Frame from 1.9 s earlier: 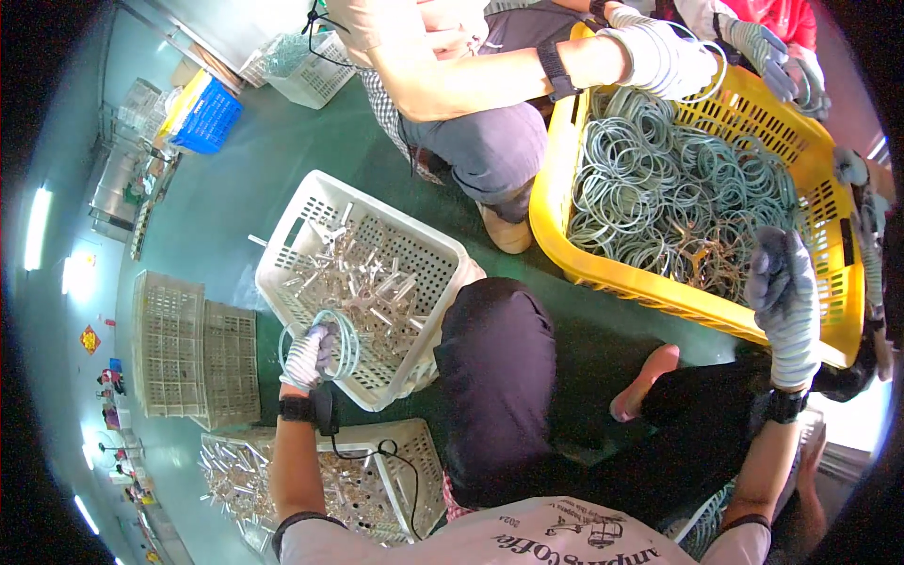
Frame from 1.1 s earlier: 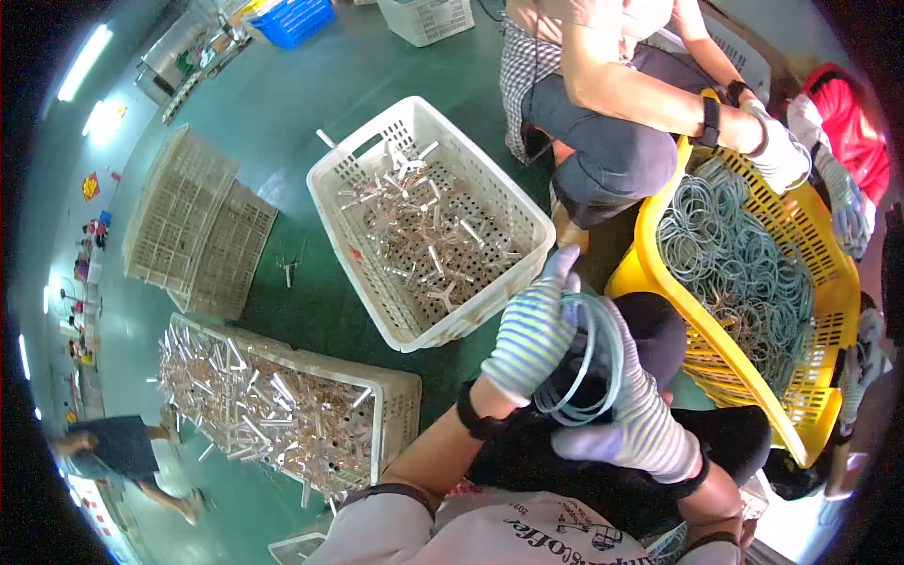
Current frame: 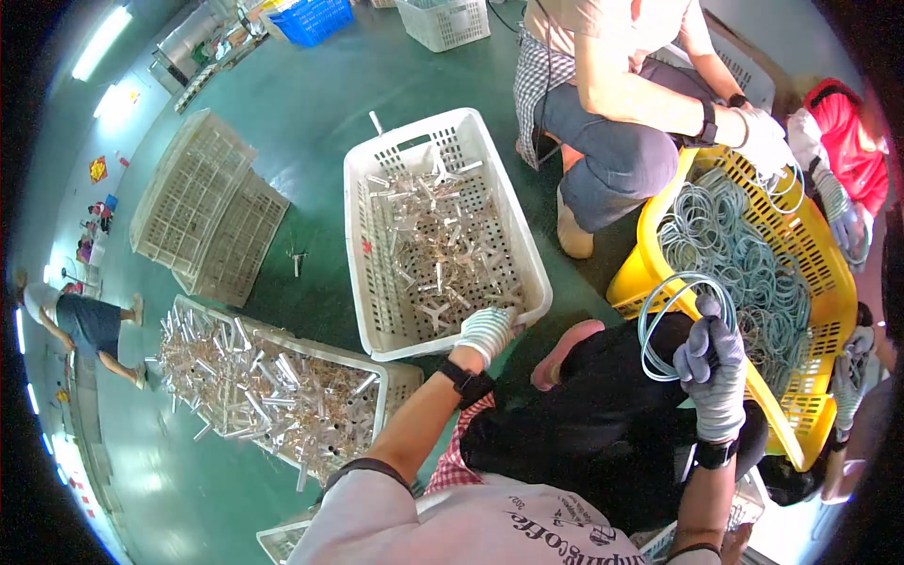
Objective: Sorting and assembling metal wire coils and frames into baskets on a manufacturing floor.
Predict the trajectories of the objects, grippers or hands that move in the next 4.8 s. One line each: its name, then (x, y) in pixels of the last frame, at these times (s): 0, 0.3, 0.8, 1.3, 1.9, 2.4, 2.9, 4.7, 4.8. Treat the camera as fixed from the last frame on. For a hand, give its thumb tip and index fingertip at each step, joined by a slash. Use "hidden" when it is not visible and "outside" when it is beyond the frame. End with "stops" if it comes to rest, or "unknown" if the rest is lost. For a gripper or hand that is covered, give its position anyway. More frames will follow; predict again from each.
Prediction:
bunch of pale blue wire rings: (685, 325) (676, 330) (679, 336) (757, 309) (754, 238) hidden hidden (763, 357) (763, 356)
white perforated plastic basket: (442, 236) (445, 249) (435, 258) stops
left hand: (520, 329)/(510, 319) (518, 352)/(508, 346) (360, 180)/(373, 180) (499, 160)/(513, 155) (720, 360)/(734, 374) (736, 425)/(747, 435) (789, 426)/(800, 430) (375, 232)/(368, 214) (374, 231)/(365, 212)
right hand: (724, 320)/(707, 305) (720, 329)/(695, 312) (738, 340)/(699, 340) (749, 344)/(742, 344) (766, 259)/(726, 258) unknown

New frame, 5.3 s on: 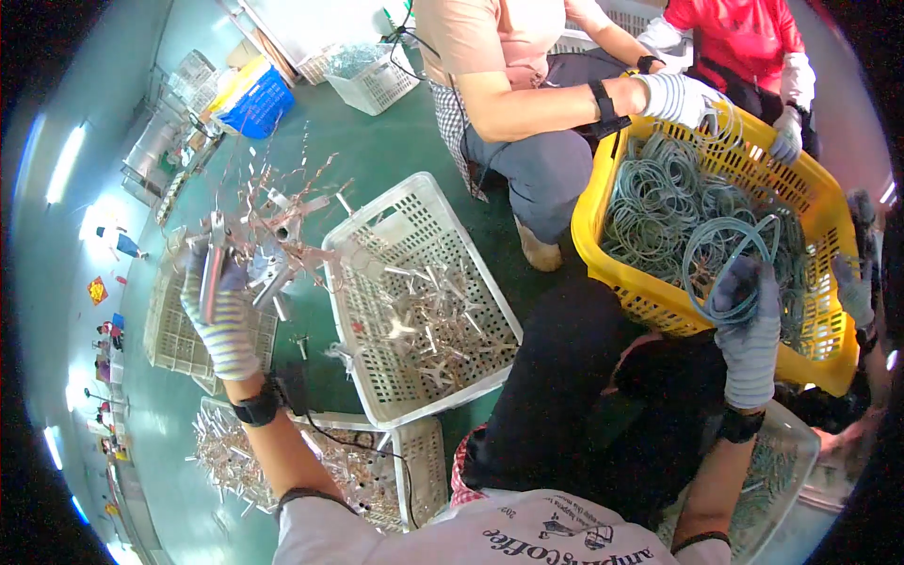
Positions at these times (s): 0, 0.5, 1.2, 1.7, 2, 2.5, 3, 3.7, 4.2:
bunch of pale blue wire rings: (727, 268) (735, 275) (798, 321) (798, 339) (789, 324) (787, 312) (788, 314) (781, 308) (787, 314)
bunch of pronged metal frames: (261, 237) (249, 194) (651, 81) (742, 240) stops
bunch of pronged metal frames: hidden hidden hidden hidden hidden hidden (445, 294) (430, 299) (427, 290)
left hand: (233, 263)/(215, 238) (202, 223)/(182, 189) (684, 125)/(698, 88) (694, 187)/(703, 149) (382, 244)/(391, 234) (423, 286)/(406, 282) (460, 308)/(447, 298) (446, 324)/(431, 322) (432, 299)/(419, 308)
right hand: (769, 263)/(742, 263) (775, 272)/(746, 269) (816, 342)/(808, 328) (823, 347)/(812, 339) (820, 334)/(811, 316) (812, 317)/(805, 306) (819, 318)/(809, 303) (816, 311)/(804, 296) (818, 319)/(806, 301)

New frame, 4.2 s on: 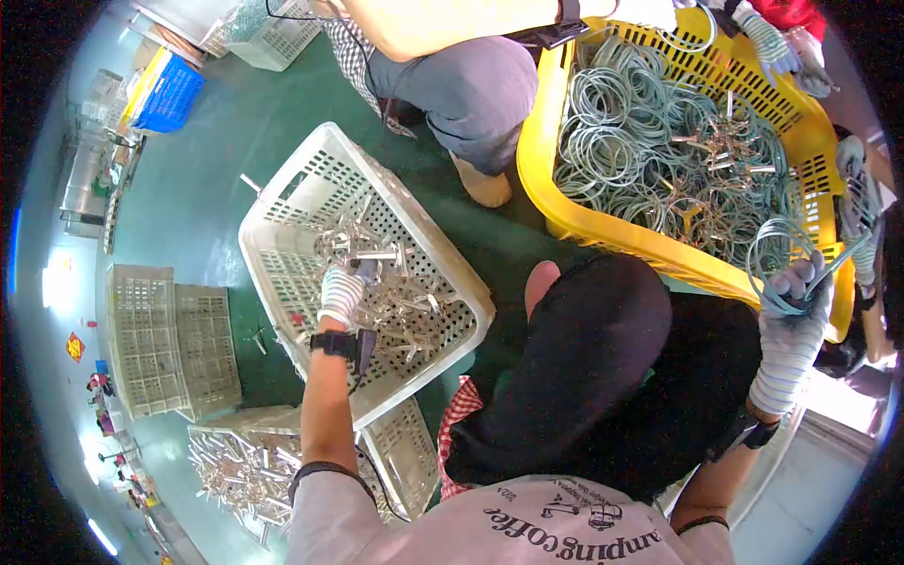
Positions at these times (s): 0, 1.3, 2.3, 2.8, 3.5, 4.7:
bunch of pale blue wire rings: (794, 264) (794, 258) (810, 266) (814, 299) (814, 301) (800, 271)
bunch of pronged metal frames: (360, 251) (244, 255) (237, 61) (823, 95) (717, 177) (717, 177)
left hand: (368, 261)/(357, 272) (224, 291)/(226, 275) (86, 150)/(102, 126) unknown
right hand: (828, 276)/(817, 254) (825, 267)/(814, 252) (828, 282)/(819, 271) (826, 315)/(820, 301) (832, 315)/(822, 300) (833, 287)/(826, 274)

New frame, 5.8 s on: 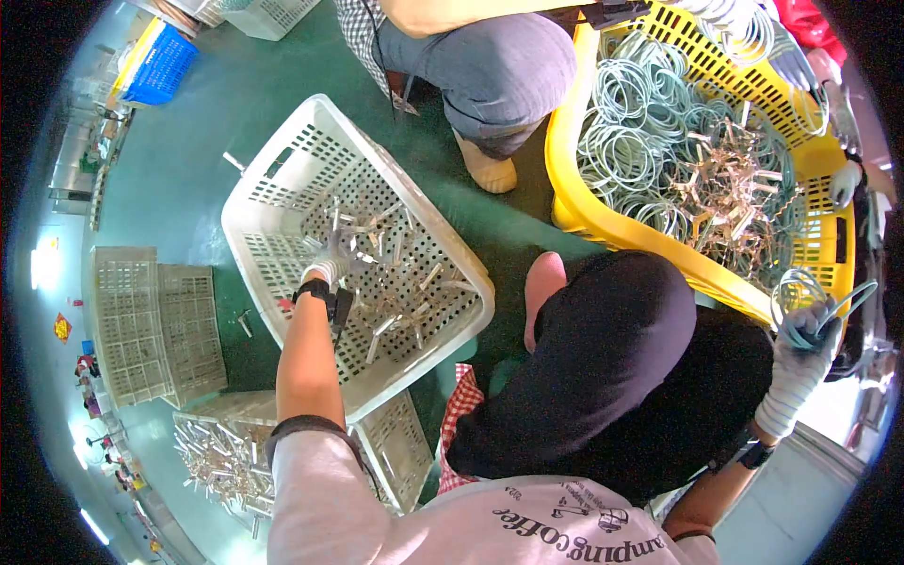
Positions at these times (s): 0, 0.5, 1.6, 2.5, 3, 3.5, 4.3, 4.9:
bunch of pale blue wire rings: (812, 307) (822, 307) (805, 304) (804, 307) (798, 300) (802, 302) (797, 288) (799, 289)
small bunch of pronged metal frames: (336, 243) (367, 249) (268, 234) (760, 184) (731, 188) (731, 188) hidden hidden
bunch of pronged metal frames: hidden hidden hidden hidden hidden (357, 228) (368, 241) (396, 279)
left hand: (345, 273)/(331, 242) (385, 257)/(364, 237) (314, 250)/(271, 214) (800, 234)/(842, 213) (288, 181)/(312, 158) (373, 211)/(370, 230) (371, 225)/(379, 237) (404, 278)/(397, 265)
right hand: (837, 325)/(830, 300) (849, 323)/(842, 297) (833, 321)/(825, 298) (825, 333)/(820, 321) (827, 322)/(823, 306) (835, 324)/(829, 307) (835, 306)/(827, 288) (840, 304)/(831, 290)

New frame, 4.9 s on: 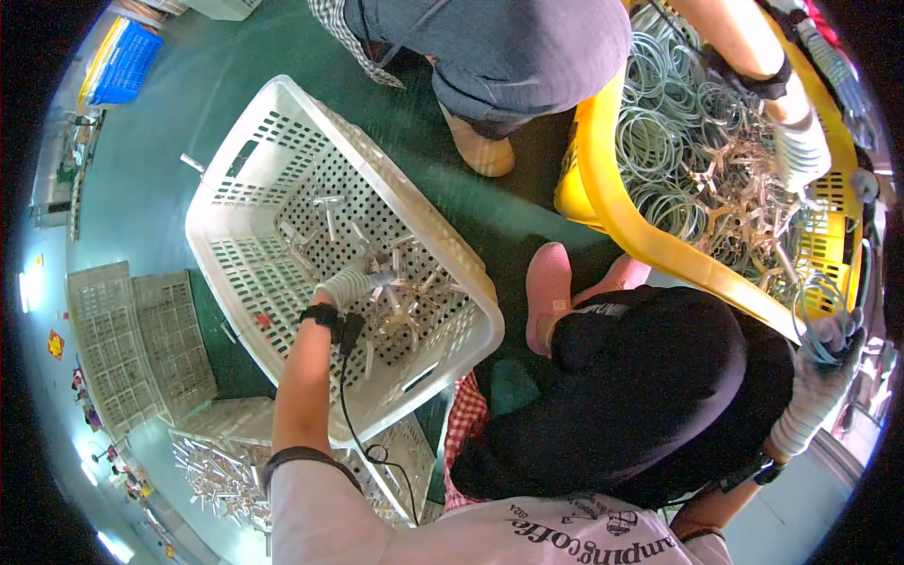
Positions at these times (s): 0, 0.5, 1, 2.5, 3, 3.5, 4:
bunch of pale blue wire rings: (825, 314) (825, 317) (825, 317) (829, 335) (826, 343) (845, 340) (874, 255)
bunch of pronged metal frames: (381, 278) (411, 298) (359, 300) hidden (839, 208) (861, 294) hidden
left hand: (390, 277)/(381, 260) (415, 298)/(418, 297) (348, 290)/(355, 288) unknown
right hand: (860, 337)/(856, 322) (859, 343)/(852, 335) (855, 343)/(852, 322) (839, 352)/(836, 343) (830, 367)/(832, 354) (855, 362)/(841, 344) unknown

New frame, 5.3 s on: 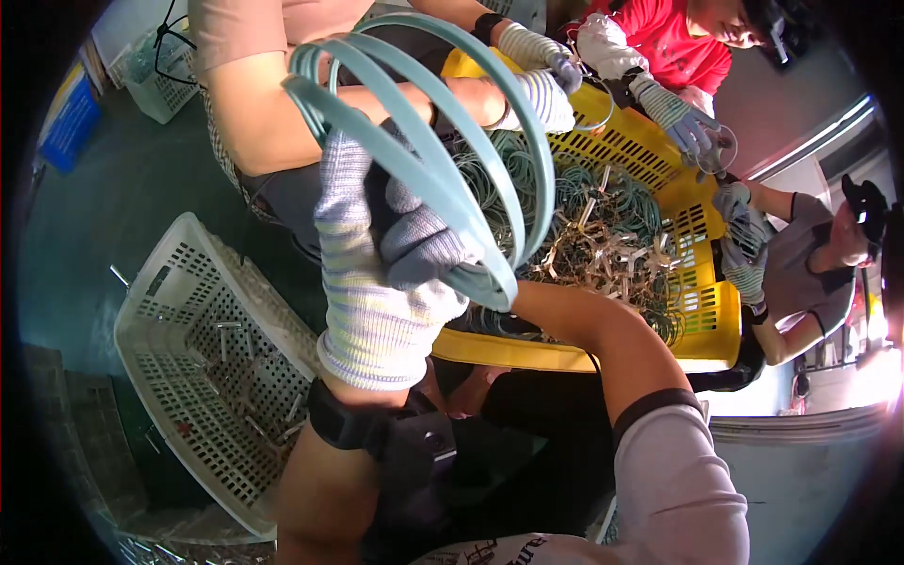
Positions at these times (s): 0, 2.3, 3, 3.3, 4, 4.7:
bunch of pale blue wire rings: (431, 162) (610, 242) (687, 285) (671, 277) (730, 259) (703, 279)
small bunch of pronged metal frames: hidden (175, 365) (210, 349) (192, 343) (232, 526) (666, 252)
left hand: (346, 138)/(376, 175) (175, 355)/(179, 357) (229, 348)/(211, 348) (215, 345)/(186, 342) outside/(165, 473) (660, 256)/(664, 224)
right hand: (454, 311)/(438, 275) (644, 249)/(621, 231) (694, 289)/(680, 273) (686, 285)/(670, 265) (733, 279)/(725, 264) (715, 292)/(702, 283)

